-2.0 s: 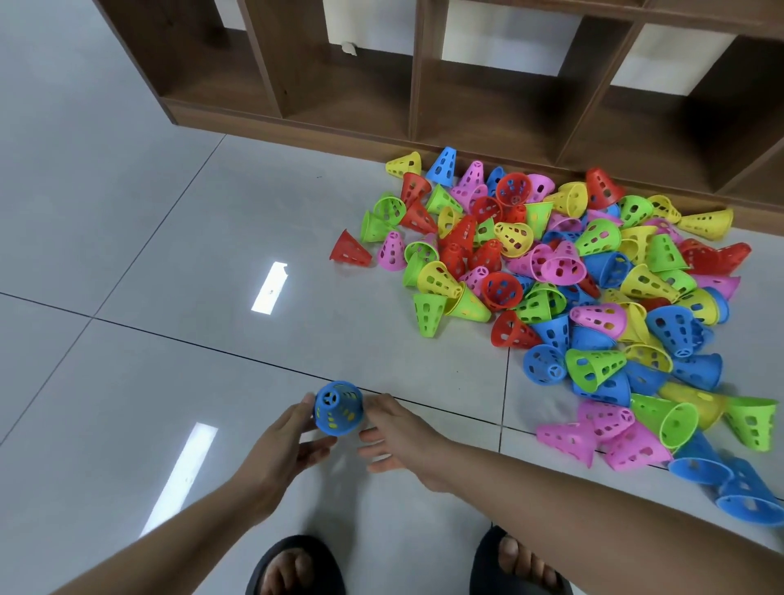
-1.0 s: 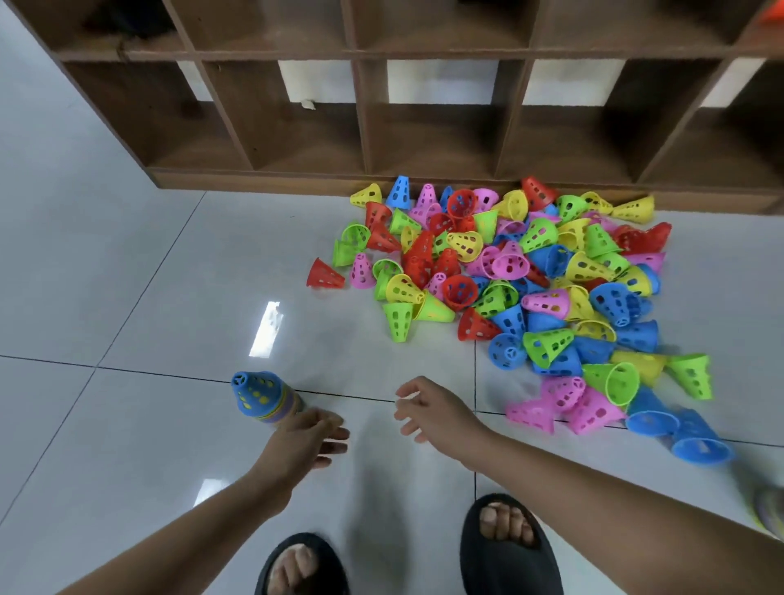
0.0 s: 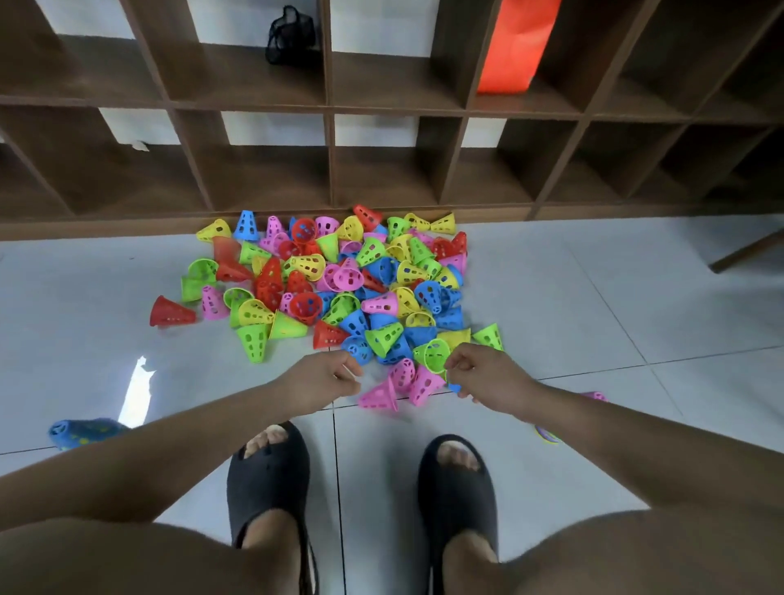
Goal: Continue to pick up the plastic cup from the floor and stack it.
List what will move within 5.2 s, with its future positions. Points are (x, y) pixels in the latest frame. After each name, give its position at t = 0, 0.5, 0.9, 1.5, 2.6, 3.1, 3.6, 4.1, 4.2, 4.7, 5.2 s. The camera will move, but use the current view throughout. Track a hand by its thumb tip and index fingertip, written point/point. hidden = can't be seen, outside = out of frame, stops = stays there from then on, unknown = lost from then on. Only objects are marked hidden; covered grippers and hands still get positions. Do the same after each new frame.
pink perforated cup: (379, 397) (387, 393) (385, 400) (397, 417) hidden hidden hidden hidden hidden hidden hidden
blue perforated cup: (492, 381) (498, 380) (494, 382) (442, 367) (407, 411) (412, 407) (412, 407) hidden hidden hidden hidden
pink perforated cup: (402, 374) (402, 374) (402, 374) (402, 374) (407, 378) (390, 393) (415, 390) hidden hidden hidden hidden
pink perforated cup: (424, 385) (424, 385) (424, 385) (424, 385) (424, 385) (432, 391) (450, 378) (413, 416) (411, 417) stops
blue perforated cup: (356, 350) (356, 350) (356, 350) (356, 350) (356, 350) (356, 350) (356, 350) (356, 350) (356, 350) (358, 355) (347, 375)
left hand: (358, 386)/(359, 378) (390, 405)/(387, 373) (390, 410)/(387, 380) (393, 423)/(392, 405) (404, 382)/(413, 360) (397, 393)/(397, 377) (415, 390)/(423, 366) (402, 428)/(411, 402) (398, 424)/(406, 400) (364, 363)/(372, 344) (347, 375)/(357, 355)
right hand: (452, 374)/(449, 374) (504, 380)/(513, 374) (485, 385)/(501, 378) (433, 372)/(443, 354) (403, 427)/(405, 402) (441, 384)/(437, 372) (468, 363)/(464, 366) (430, 393)/(429, 401) (429, 397)/(428, 405) (460, 384)/(462, 385) (476, 369)/(474, 377)

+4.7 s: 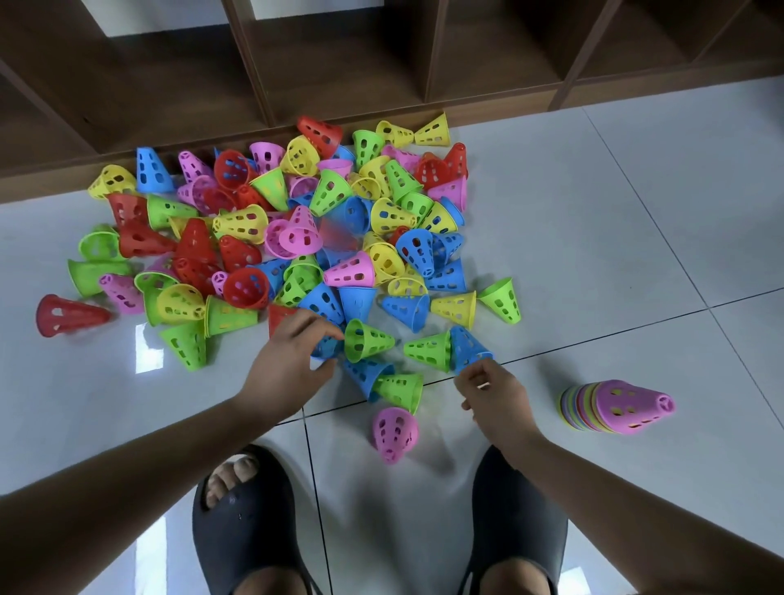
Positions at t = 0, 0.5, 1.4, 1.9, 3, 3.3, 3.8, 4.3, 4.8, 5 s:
blue perforated cup: (325, 345) (316, 369) (364, 453) (377, 447) (378, 427) (378, 427) hidden hidden hidden hidden
blue perforated cup: (468, 350) (470, 346) (398, 436) hidden hidden hidden hidden hidden hidden hidden
green perforated cup: (401, 390) (401, 390) (401, 390) (401, 390) (415, 389) (394, 444) (384, 436) hidden hidden hidden
blue perforated cup: (369, 375) (369, 375) (369, 375) (369, 375) (371, 386) (352, 411) (342, 407) (382, 435) stops
green perforated cup: (430, 351) (430, 351) (430, 351) (430, 351) (430, 351) (430, 351) (430, 351) (430, 351) (420, 354) (411, 356)
left hand: (329, 366)/(336, 340) (312, 378)/(321, 349) (358, 466)/(365, 422) (380, 454)/(389, 423) (347, 407)/(373, 367) (337, 427)/(349, 387) (329, 425)/(326, 394) (371, 449)/(379, 413) (347, 378)/(356, 345) (341, 373)/(353, 336)
right hand: (461, 379)/(464, 380) (482, 353)/(480, 364) (429, 432)/(428, 444) (419, 423)/(420, 438) (442, 382)/(442, 390) (419, 422)/(420, 437) (414, 428)/(415, 436) (433, 358)/(448, 357) (438, 359)/(441, 359) (443, 363)/(439, 362)

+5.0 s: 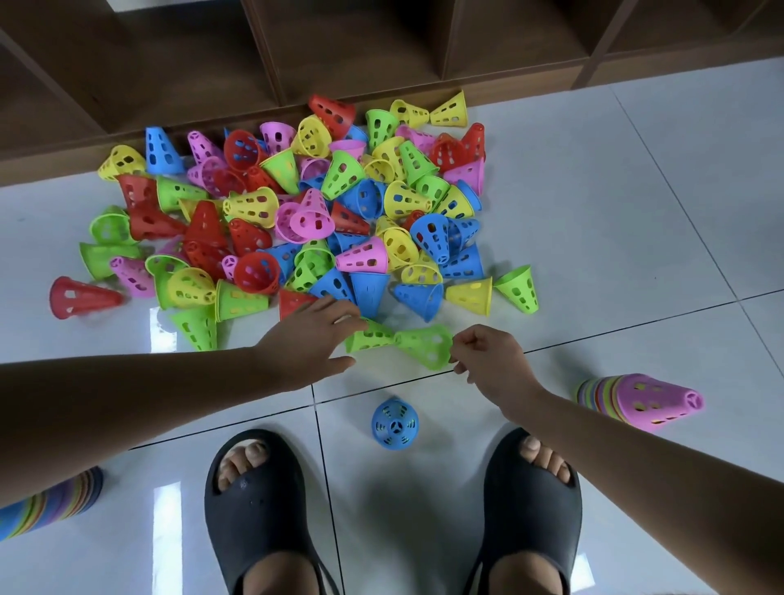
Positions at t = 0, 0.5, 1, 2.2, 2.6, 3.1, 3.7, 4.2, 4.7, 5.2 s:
green perforated cup: (426, 346) (399, 429) (395, 430) hidden hidden hidden hidden hidden hidden hidden
green perforated cup: (370, 336) (338, 359) (392, 399) (373, 391) (373, 391) hidden hidden hidden hidden hidden
blue perforated cup: (419, 299) (419, 299) (419, 299) (418, 308) (396, 358) (376, 395) hidden hidden hidden hidden
blue perforated cup: (332, 287) (332, 287) (332, 287) (332, 287) (343, 306) (386, 363) (378, 388) (372, 392) stops
red perforated cup: (294, 303) (294, 303) (294, 303) (316, 308) (307, 345) hidden hidden (336, 352) (321, 350) (330, 353)
yellow perforated cup: (470, 296) (470, 296) (470, 296) (470, 296) (470, 296) (470, 296) (470, 296) (470, 296) (459, 311) (384, 362)
left hand: (353, 361)/(364, 324) (324, 380)/(338, 338) (395, 419)/(404, 376) (322, 316)/(327, 287) (327, 301)/(336, 292) (376, 358)/(390, 336) (355, 357)/(366, 353) (332, 369)/(336, 357) (309, 360)/(318, 346) (314, 340)/(320, 340)
right hand: (457, 353)/(453, 352) (430, 417)/(425, 420) (422, 430)/(417, 415) (438, 317)/(428, 303) (423, 346)/(423, 334) (404, 380)/(405, 371) (427, 349)/(415, 354) (481, 318)/(473, 310) (482, 314)/(475, 309) (416, 356)/(406, 350)

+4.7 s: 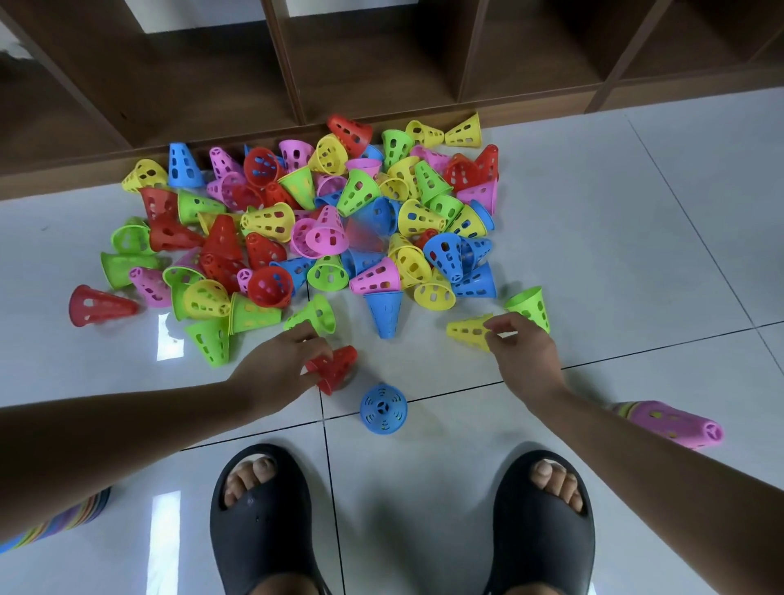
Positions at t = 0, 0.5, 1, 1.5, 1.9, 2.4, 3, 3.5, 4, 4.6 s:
red perforated cup: (333, 367) (342, 370) (372, 346) (397, 384) (389, 401) (382, 412) (382, 412) (382, 412) (382, 412) hidden
yellow perforated cup: (472, 331) (396, 381) (385, 409) (384, 422) hidden hidden hidden hidden hidden hidden
green perforated cup: (529, 307) (529, 307) (529, 307) (529, 307) (529, 307) (529, 307) (493, 330) (427, 315) (401, 369) (380, 405)
green perforated cup: (312, 317) (312, 317) (312, 317) (312, 317) (312, 317) (312, 317) (308, 324) (360, 347) (359, 391) hidden
left hand: (320, 376)/(329, 361) (326, 356)/(332, 356) (357, 349)/(346, 348) (376, 397)/(375, 389) (368, 419)/(370, 404) (323, 343)/(333, 326) (306, 332)/(310, 329) (353, 343)/(350, 349) (357, 366)/(359, 385) (347, 379)/(348, 386)
right hand: (494, 335)/(487, 329) (428, 376)/(418, 369) (417, 405)/(417, 396) (402, 374)/(403, 371) (393, 413)/(393, 372) (487, 342)/(480, 322) (522, 351)/(500, 332) (453, 324)/(455, 331) (437, 360)/(443, 385) (411, 390)/(412, 406)

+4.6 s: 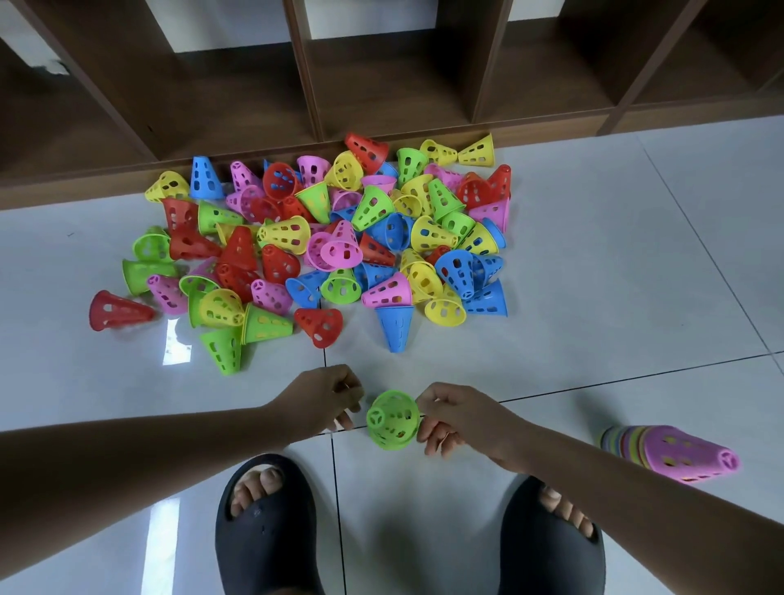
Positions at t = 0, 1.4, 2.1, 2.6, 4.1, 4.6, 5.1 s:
yellow perforated cup: (445, 310) (419, 352) (393, 423) hidden hidden hidden hidden
red perforated cup: (318, 326) (346, 328) (388, 371) (389, 424) hidden hidden hidden
blue perforated cup: (488, 299) (488, 299) (488, 299) (488, 327) (390, 419) (390, 419) hidden
blue perforated cup: (305, 290) (305, 290) (305, 290) (305, 290) (359, 326) (373, 364) (388, 419)
left hand: (357, 391)/(358, 399) (326, 336)/(326, 333) (363, 349)/(380, 354) (361, 400)/(372, 402) (337, 320)/(340, 318) (345, 354)/(362, 347) (360, 397)/(377, 390)
right hand: (421, 405)/(421, 422) (448, 352)/(451, 348) (425, 403)/(424, 397) (505, 351)/(495, 331) (430, 388)/(420, 388) (426, 338)/(410, 321) (424, 349)/(417, 346)

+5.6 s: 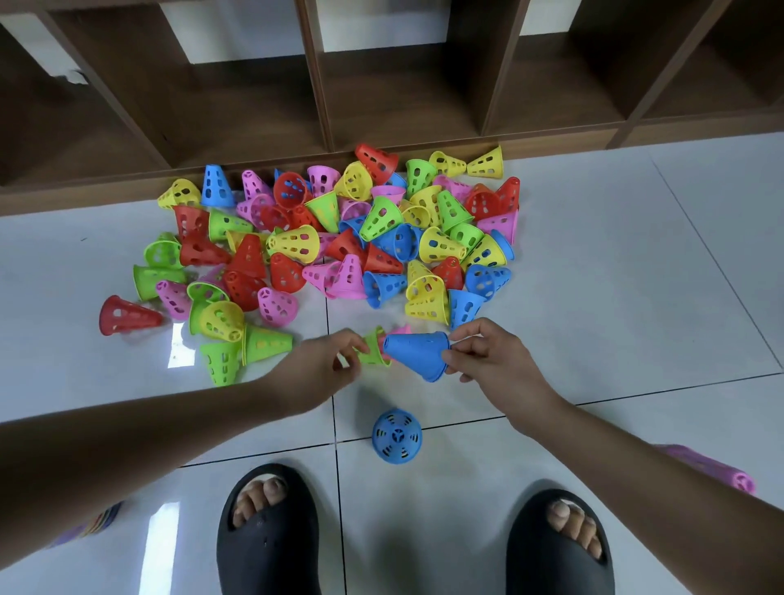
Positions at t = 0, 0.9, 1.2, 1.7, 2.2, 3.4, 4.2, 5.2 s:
blue plastic cup: (418, 353) (399, 434) (397, 437) (397, 437) hidden hidden hidden hidden
green perforated cup: (371, 348) (355, 388) (370, 377) (403, 382) (399, 432) hidden hidden hidden
blue perforated cup: (464, 308) (464, 308) (464, 308) (461, 315) (443, 333) (397, 436) (397, 436) hidden
pink perforated cup: (394, 335) (394, 335) (394, 335) (394, 335) (394, 335) (394, 335) (373, 378) (378, 428)
yellow perforated cup: (428, 303) (428, 303) (428, 303) (428, 303) (428, 303) (428, 303) (440, 359) (402, 439)
left hand: (355, 368)/(365, 353) (351, 372)/(349, 365) (352, 361)/(347, 360) (385, 356)/(373, 373) (385, 404)/(377, 416) (370, 367)/(372, 331) (355, 363)/(365, 358) (387, 399)/(394, 395)
right hand: (445, 354)/(452, 342) (428, 427)/(425, 418) (447, 359)/(443, 354) (482, 331)/(471, 318) (471, 331)/(468, 321) (435, 339)/(440, 299) (451, 351)/(455, 350) (417, 407)/(427, 426)

